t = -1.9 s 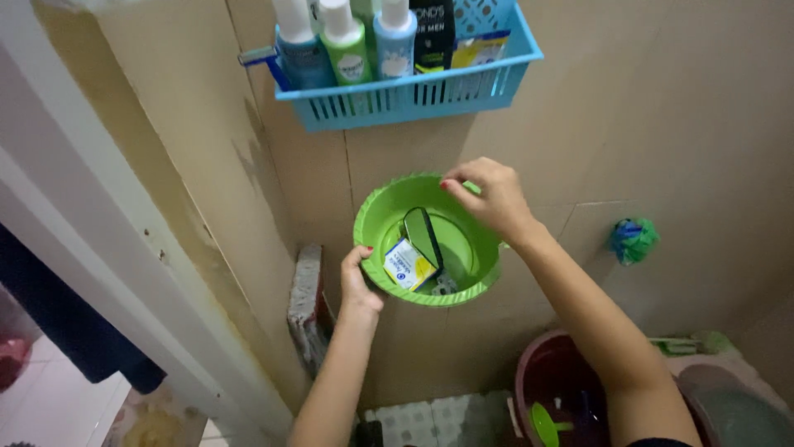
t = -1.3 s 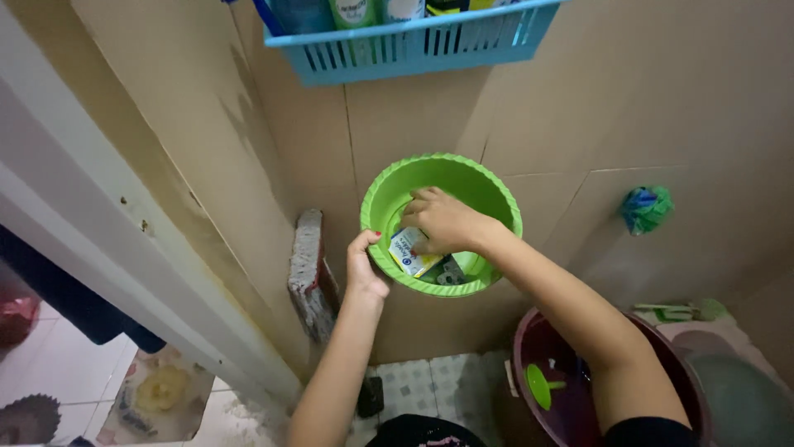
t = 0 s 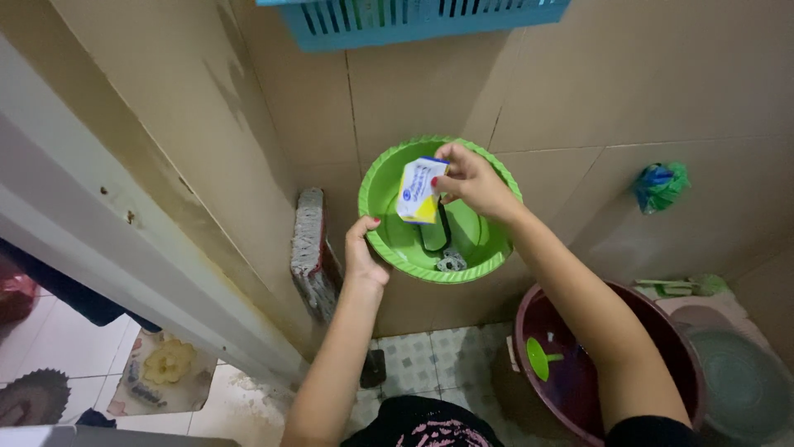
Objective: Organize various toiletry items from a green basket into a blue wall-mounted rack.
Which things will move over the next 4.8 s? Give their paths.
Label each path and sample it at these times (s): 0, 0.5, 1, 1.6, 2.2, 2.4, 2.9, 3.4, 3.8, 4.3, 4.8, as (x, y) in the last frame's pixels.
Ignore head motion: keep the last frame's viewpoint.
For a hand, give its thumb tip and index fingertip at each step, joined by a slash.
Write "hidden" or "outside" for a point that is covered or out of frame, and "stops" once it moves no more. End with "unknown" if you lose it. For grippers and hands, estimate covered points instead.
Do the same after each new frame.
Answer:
green plastic basin: (439, 211) (436, 211) (432, 210) (425, 199) (419, 192) (418, 192) (419, 191) (422, 188) (426, 192) (431, 197) (432, 207)
white and yellow shampoo sachet: (422, 191) (435, 174) (445, 124) outside outside outside outside outside outside stops
left hand: (375, 219)/(391, 206) (374, 218)/(390, 205) (370, 213)/(385, 201) (359, 207)/(375, 192) (353, 200)/(369, 190) (351, 200)/(366, 188) (352, 198)/(368, 186) (355, 196)/(372, 183) (358, 199)/(376, 185) (365, 206)/(382, 192) (372, 218)/(388, 201)
right hand: (434, 182)/(435, 164) (445, 173)/(441, 158) (460, 129)/(465, 121) outside outside outside outside outside (479, 20)/(479, 15) (450, 102)/(454, 98) (432, 171)/(438, 161)

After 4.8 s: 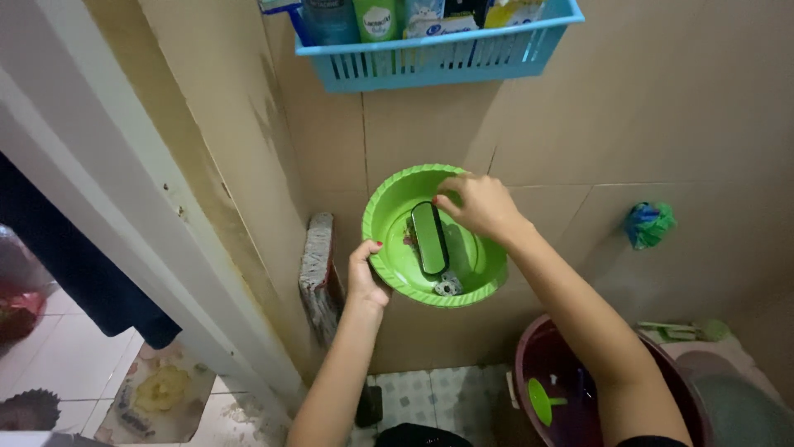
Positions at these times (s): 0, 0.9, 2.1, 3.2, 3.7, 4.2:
green plastic basin: (435, 236) (445, 249) (443, 245) (446, 233) (445, 224) (443, 218)
black-framed oblong mirror: (429, 238) (438, 243) (472, 209) (610, 116) outside outside
left hand: (378, 244)/(394, 229) (388, 255)/(400, 246) (388, 253)/(399, 246) (386, 238)/(400, 230) (384, 229)/(397, 221) (380, 221)/(396, 213)
right hand: (436, 201)/(442, 192) (433, 233)/(444, 214) (476, 197)/(478, 183) (585, 95)/(590, 71) outside outside

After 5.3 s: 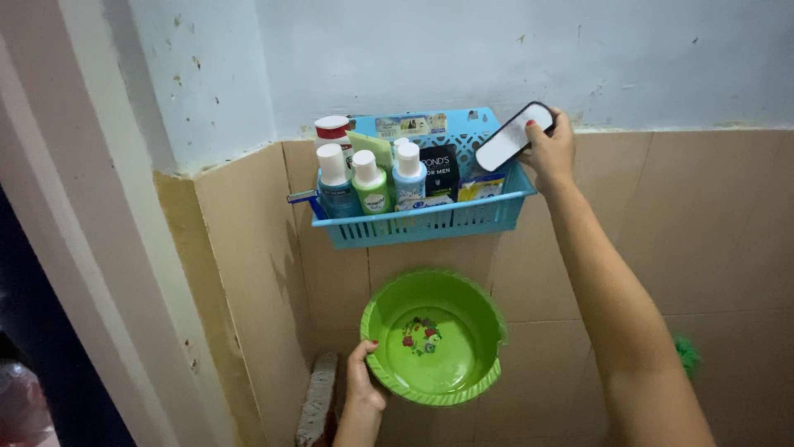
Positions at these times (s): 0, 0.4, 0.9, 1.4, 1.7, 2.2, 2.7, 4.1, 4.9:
green plastic basin: (432, 337) (434, 337) (436, 338) (437, 340) (441, 336) (446, 338) (448, 340) (453, 365) (445, 377)
black-framed oblong mirror: (514, 137) (509, 148) (508, 153) (512, 162) (513, 168) (515, 167) (518, 169) (517, 182) (517, 182)
left hand: (374, 342)/(386, 339) (375, 344)/(390, 337) (377, 343)/(394, 336) (380, 342)/(395, 337) (383, 339)/(398, 332) (388, 338)/(404, 335) (389, 342)/(405, 336) (393, 371)/(407, 362) (386, 385)/(400, 375)
right hand: (530, 125)/(540, 111) (523, 135)/(533, 119) (519, 137)/(531, 124) (530, 145)/(541, 131) (531, 155)/(541, 140) (532, 159)/(546, 140) (548, 165)/(571, 144) (533, 293)/(536, 271) (497, 345)/(494, 324)

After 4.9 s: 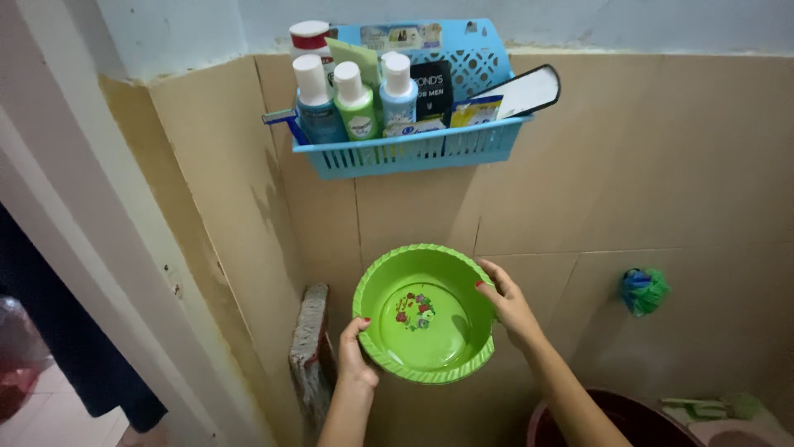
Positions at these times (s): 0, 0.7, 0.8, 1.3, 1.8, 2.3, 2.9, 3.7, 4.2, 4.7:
green plastic basin: (424, 313) (417, 342) (417, 347) (407, 379) (393, 396) (375, 411) outside outside outside outside
left hand: (366, 319)/(380, 310) (357, 346)/(371, 338) (356, 351)/(369, 341) (341, 383)/(359, 374) (323, 408)/(339, 394) (300, 445)/(317, 425) outside outside outside outside
right hand: (479, 283)/(477, 262) (474, 318)/(468, 295) (474, 323)/(468, 300) (467, 354)/(460, 328) (453, 366)/(443, 342) (435, 361)/(418, 345) (385, 385)/(365, 372) (289, 434)/(267, 425) outside outside

